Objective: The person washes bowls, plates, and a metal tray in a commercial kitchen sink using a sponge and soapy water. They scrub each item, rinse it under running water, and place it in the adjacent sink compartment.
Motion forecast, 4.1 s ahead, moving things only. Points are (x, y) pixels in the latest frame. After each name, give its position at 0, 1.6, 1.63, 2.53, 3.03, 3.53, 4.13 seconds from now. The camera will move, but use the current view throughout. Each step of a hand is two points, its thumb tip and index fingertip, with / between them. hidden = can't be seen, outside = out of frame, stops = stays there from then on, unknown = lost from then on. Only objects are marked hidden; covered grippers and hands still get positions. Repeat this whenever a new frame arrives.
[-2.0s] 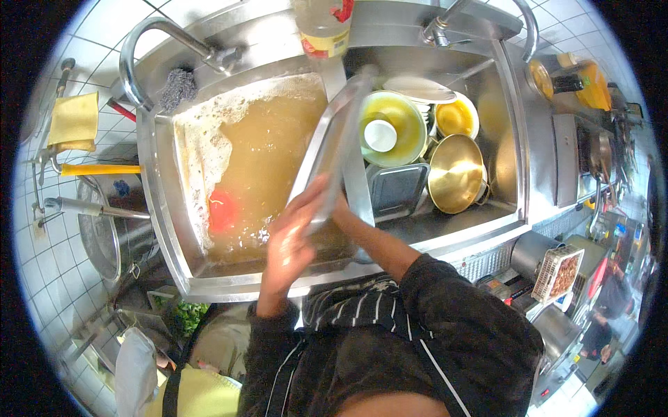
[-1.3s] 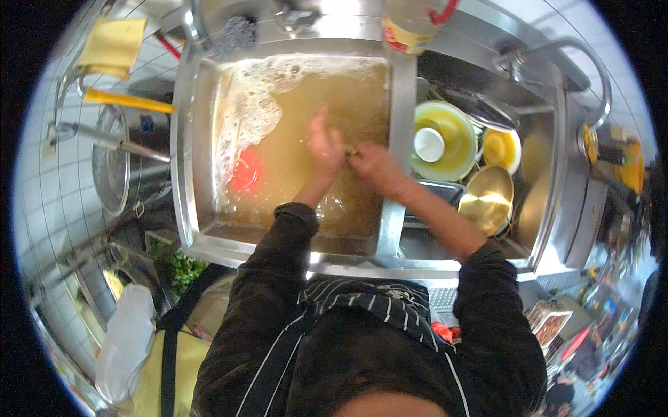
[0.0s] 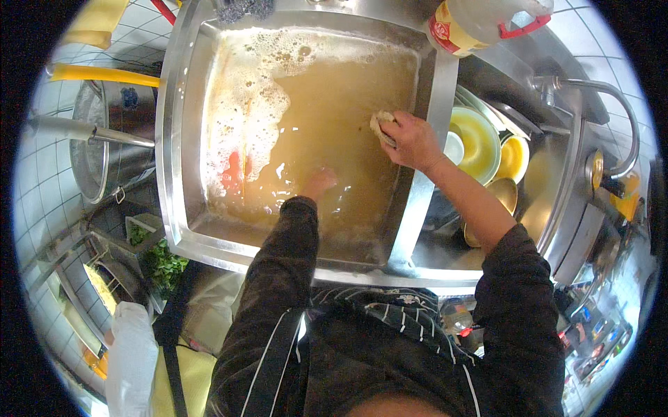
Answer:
beige dishcloth: (382, 126) (312, 145) (320, 144) (316, 188) (336, 178) (351, 169) hidden
white angular plate: hidden (322, 199) (318, 195) (300, 166) (317, 162) (309, 176) (413, 161)
left hand: (335, 181)/(335, 178) (306, 217)/(302, 197) (305, 219)/(298, 196) (275, 184)/(281, 181) (278, 176)/(283, 173) (296, 186)/(290, 176) (404, 223)/(409, 203)
right hand: (387, 142)/(385, 129) (309, 179)/(302, 157) (316, 176)/(309, 152) (320, 218)/(305, 197) (327, 197)/(329, 180) (346, 171)/(347, 173) (367, 179)/(367, 176)

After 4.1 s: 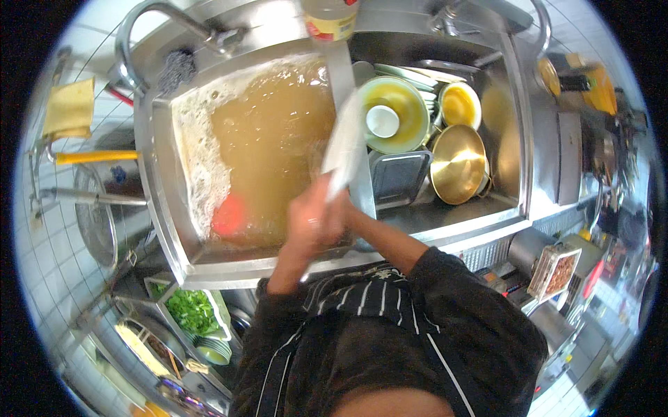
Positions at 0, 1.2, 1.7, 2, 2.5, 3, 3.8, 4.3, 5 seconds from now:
beige dishcloth: hidden (346, 141) (323, 148) (313, 151) (310, 152) (309, 152) (309, 153) (305, 147) (256, 227)
white angular plate: (343, 146) hidden (400, 204) stops
rectangular steel tray: hidden hidden hidden hidden hidden hidden hidden (234, 198) (254, 216)
left hand: (341, 200)/(338, 181) (299, 198)/(295, 201) (321, 195)/(318, 196) (315, 204)/(312, 205) (284, 204)/(279, 202) (268, 185)/(263, 181) (257, 185)/(253, 180) (211, 203)/(212, 182) (250, 244)/(241, 230)
right hand: (317, 178)/(321, 176) (351, 149)/(324, 139) (339, 150)/(309, 143) (333, 158)/(306, 148) (329, 161)/(303, 150) (328, 164)/(305, 151) (328, 164)/(304, 150) (320, 158)/(301, 137) (266, 237)/(258, 224)

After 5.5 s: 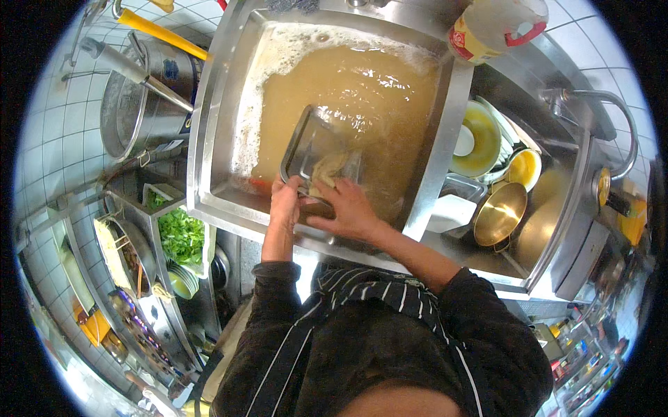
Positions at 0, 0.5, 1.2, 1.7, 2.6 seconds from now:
beige dishcloth: (327, 173) (331, 156) (338, 132) (377, 165) (408, 103)
rectangular steel tray: (322, 156) (347, 146) (319, 172) (516, 198) (491, 203)
left hand: (301, 180)/(300, 166) (293, 175)/(301, 162) (306, 203)/(307, 178) (477, 227)/(497, 223) (281, 125)/(270, 122)
right hand: (323, 202)/(324, 183) (396, 124)/(384, 128) (333, 146)/(333, 138) (373, 170)/(374, 169) (420, 123)/(410, 99)

